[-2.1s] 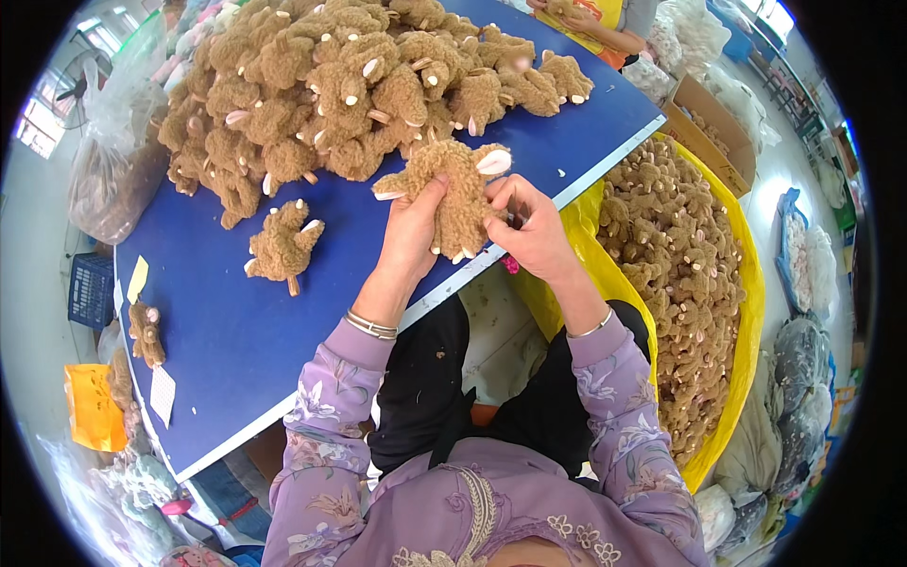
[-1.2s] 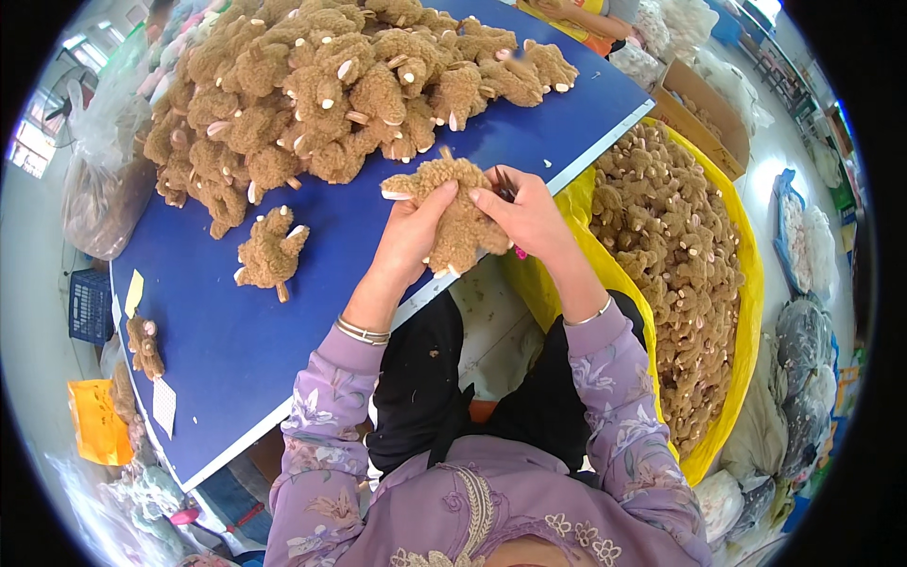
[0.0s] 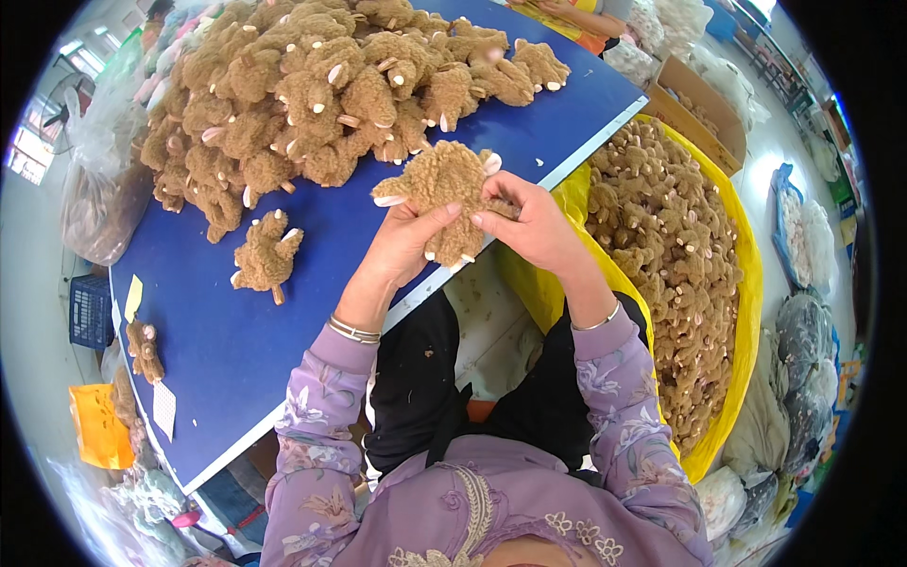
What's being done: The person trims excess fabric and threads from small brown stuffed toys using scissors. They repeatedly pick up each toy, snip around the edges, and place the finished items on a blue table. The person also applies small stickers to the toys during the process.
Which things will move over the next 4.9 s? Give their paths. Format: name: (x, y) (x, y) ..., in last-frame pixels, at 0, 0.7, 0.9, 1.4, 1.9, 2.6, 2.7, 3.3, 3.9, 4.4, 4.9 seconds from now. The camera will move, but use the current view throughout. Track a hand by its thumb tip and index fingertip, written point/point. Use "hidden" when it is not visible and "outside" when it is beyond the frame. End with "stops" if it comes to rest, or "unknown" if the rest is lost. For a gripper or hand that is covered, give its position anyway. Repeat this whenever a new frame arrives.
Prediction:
brown plush bunny: (445, 193) (443, 198) (443, 200) (297, 305) (196, 391) (419, 334) (436, 335) (492, 295) (485, 305) (483, 320) (483, 317)
thread snips with pink cord: (507, 208) (507, 196) (513, 193) (456, 217) (316, 274) (406, 242) (422, 238) (504, 212) (510, 235) (527, 253) (528, 252)
white sheet of red stickers: (163, 408) (163, 408) (163, 408) (163, 408) (163, 408) (326, 292) (345, 281) (430, 216) (434, 228) (448, 239) (448, 238)
left hand: (454, 206)/(461, 187) (441, 196)/(451, 177) (443, 196)/(457, 176) (310, 323)/(314, 296) (203, 404)/(187, 387) (390, 337)/(401, 320) (413, 331)/(422, 316) (465, 289)/(480, 272) (457, 304)/(464, 288) (454, 321)/(463, 303) (454, 319)/(460, 300)
right hand: (476, 217)/(489, 205) (477, 222)/(483, 208) (481, 215)/(489, 205) (434, 231)/(430, 237) (305, 287)/(308, 299) (399, 269)/(413, 243) (415, 257)/(431, 235) (492, 222)/(481, 204) (498, 248)/(496, 226) (503, 263)/(500, 234) (495, 262)/(494, 234)

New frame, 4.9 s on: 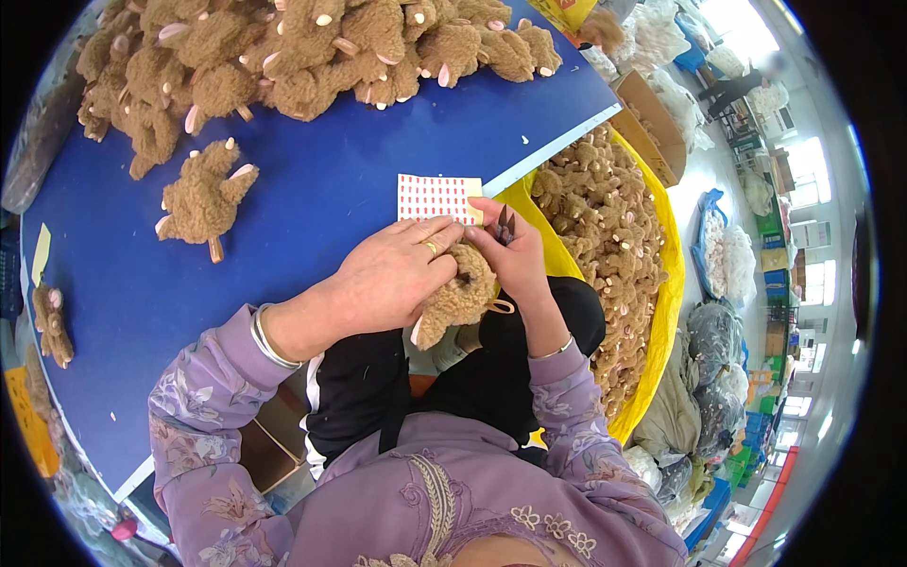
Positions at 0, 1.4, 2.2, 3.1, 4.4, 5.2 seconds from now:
brown plush bunny: (459, 291) (465, 278) (402, 190) (407, 196) (99, 285) (74, 380)
thread snips with pink cord: (505, 227) (509, 225) (521, 226) (483, 219) hidden hidden
white sheet of red stickers: (438, 200) (446, 191) (459, 230) hidden (427, 222) (438, 198)
left hand: (424, 290)/(436, 269) (428, 276)/(441, 256) (380, 164)/(408, 150) (392, 172)/(429, 165) (110, 311)/(119, 291) (79, 341)/(84, 331)
right hand: (469, 232)/(470, 203) (482, 219)/(486, 214) (463, 239)/(462, 237) (434, 222)/(443, 208) (473, 227)/(468, 222) (497, 209)/(503, 209)

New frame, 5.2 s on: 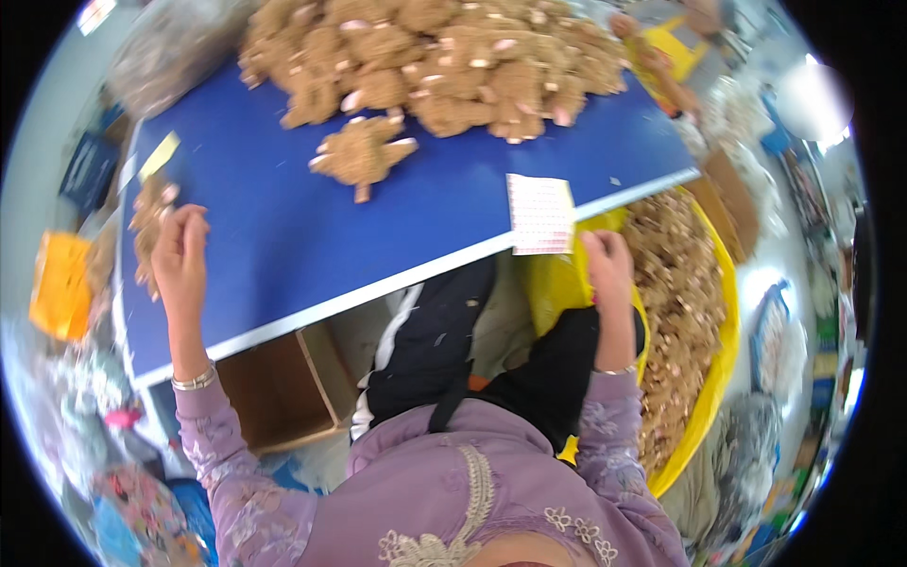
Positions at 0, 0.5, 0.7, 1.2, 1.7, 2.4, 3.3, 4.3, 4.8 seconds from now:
brown plush bunny: (361, 152) (354, 137) (413, 116) (552, 173) (558, 176) (565, 187) (559, 176) (560, 180) (553, 176)
white sheet of red stickers: (541, 214) (467, 255) (388, 218) (333, 165) stops
left hand: (199, 217)/(205, 214) (345, 158)/(336, 121) (414, 144)/(407, 84) (541, 180)/(551, 172) (557, 170)/(547, 135) (560, 185)/(565, 170) (561, 166)/(563, 158) (555, 165)/(561, 157) (550, 162)/(558, 154)
right hand: (586, 234)/(590, 239) (500, 261)/(504, 249) (415, 208)/(416, 189) (627, 167)/(592, 179) (583, 202)/(588, 199) (604, 188)/(607, 183) (580, 191)/(587, 200) (579, 207)/(574, 201) (574, 204)/(578, 196)

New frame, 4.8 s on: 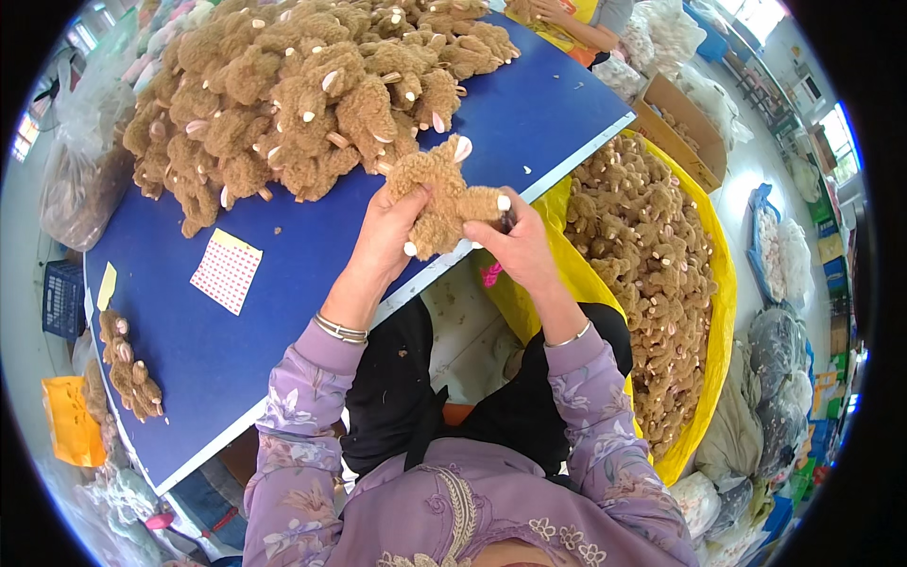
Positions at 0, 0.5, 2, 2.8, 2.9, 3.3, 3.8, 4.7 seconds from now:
brown plush bunny: (439, 198) (427, 188) (413, 182) (481, 162) (464, 171) (461, 194) (655, 119) hidden
thread snips with pink cord: (505, 224) (528, 194) (480, 238) (522, 208) (511, 213) (525, 186) (651, 196) (500, 202)
left hand: (427, 187)/(438, 171) (401, 170)/(410, 157) (393, 163)/(403, 163) (426, 173)/(423, 161) (446, 184)/(429, 163) (435, 184)/(436, 175) (338, 149)/(335, 143) (391, 169)/(410, 159)
right hand: (473, 221)/(478, 207) (498, 188)/(499, 195) (462, 238)/(476, 229) (492, 201)/(504, 197) (482, 207)/(494, 200) (501, 177)/(496, 179) (650, 160)/(628, 152) (466, 201)/(467, 183)

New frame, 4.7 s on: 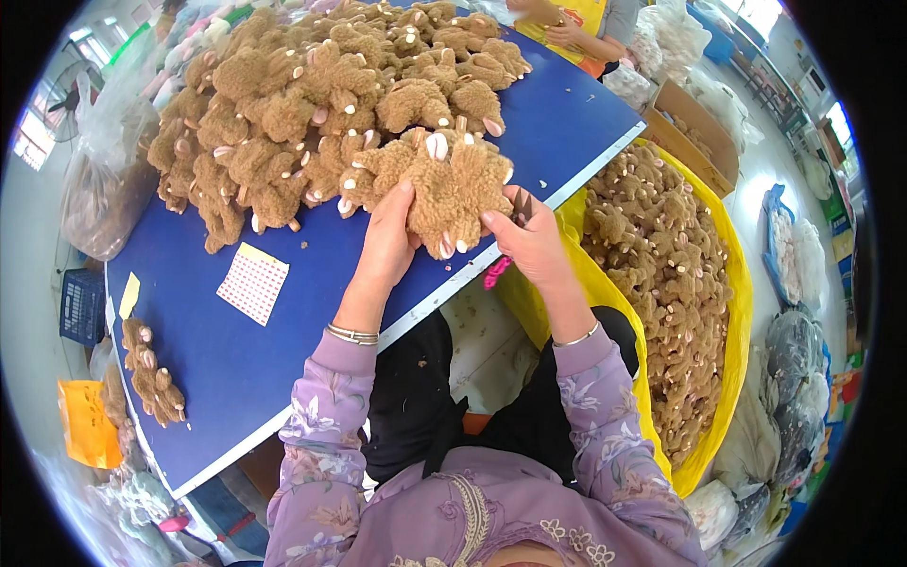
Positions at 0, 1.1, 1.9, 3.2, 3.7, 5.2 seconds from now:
brown plush bunny: (451, 196) (430, 219) (449, 212) (440, 212) (466, 239) (452, 189)
thread snips with pink cord: (517, 215) (490, 267) (514, 236) (512, 242) (508, 220) (503, 225)
left hand: (412, 185)/(431, 176) (425, 187)/(425, 169) (439, 189)/(432, 173) (415, 178)/(416, 167) (447, 188)/(451, 183) (444, 194)/(455, 203)
right hand: (485, 216)/(485, 198) (470, 266)/(482, 254) (489, 234)/(498, 219) (498, 241)/(500, 229) (478, 237)/(486, 222) (504, 209)/(492, 218)

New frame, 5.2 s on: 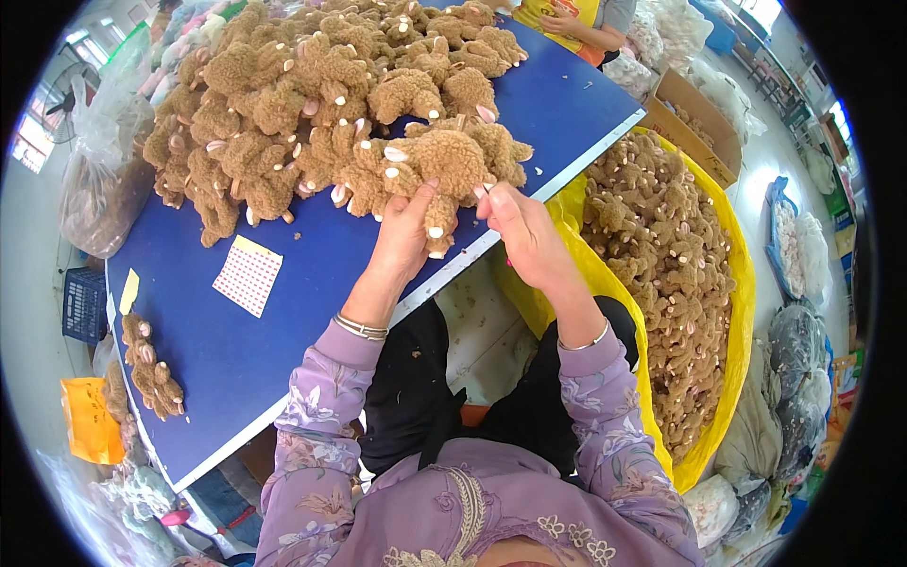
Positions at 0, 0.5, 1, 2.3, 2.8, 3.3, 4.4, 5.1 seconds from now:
brown plush bunny: (441, 177) (450, 181) (455, 181) (480, 207) (477, 208) (472, 218) (477, 220) (498, 221)
thread snips with pink cord: (493, 213) (477, 213) (471, 215) (525, 170) (536, 176) (519, 175) (521, 180) (550, 174)
left hand: (433, 183)/(446, 192) (445, 191)/(451, 177) (451, 195)/(453, 174) (471, 230)/(481, 191) (464, 208)/(473, 193) (465, 218)/(473, 183) stops
right hand: (492, 196)/(483, 205) (481, 226)/(497, 223) (474, 228)/(486, 224) (495, 176)/(487, 172) (503, 197)/(491, 170) (489, 180)/(479, 161) (488, 188)/(481, 168) (534, 176)/(530, 164)

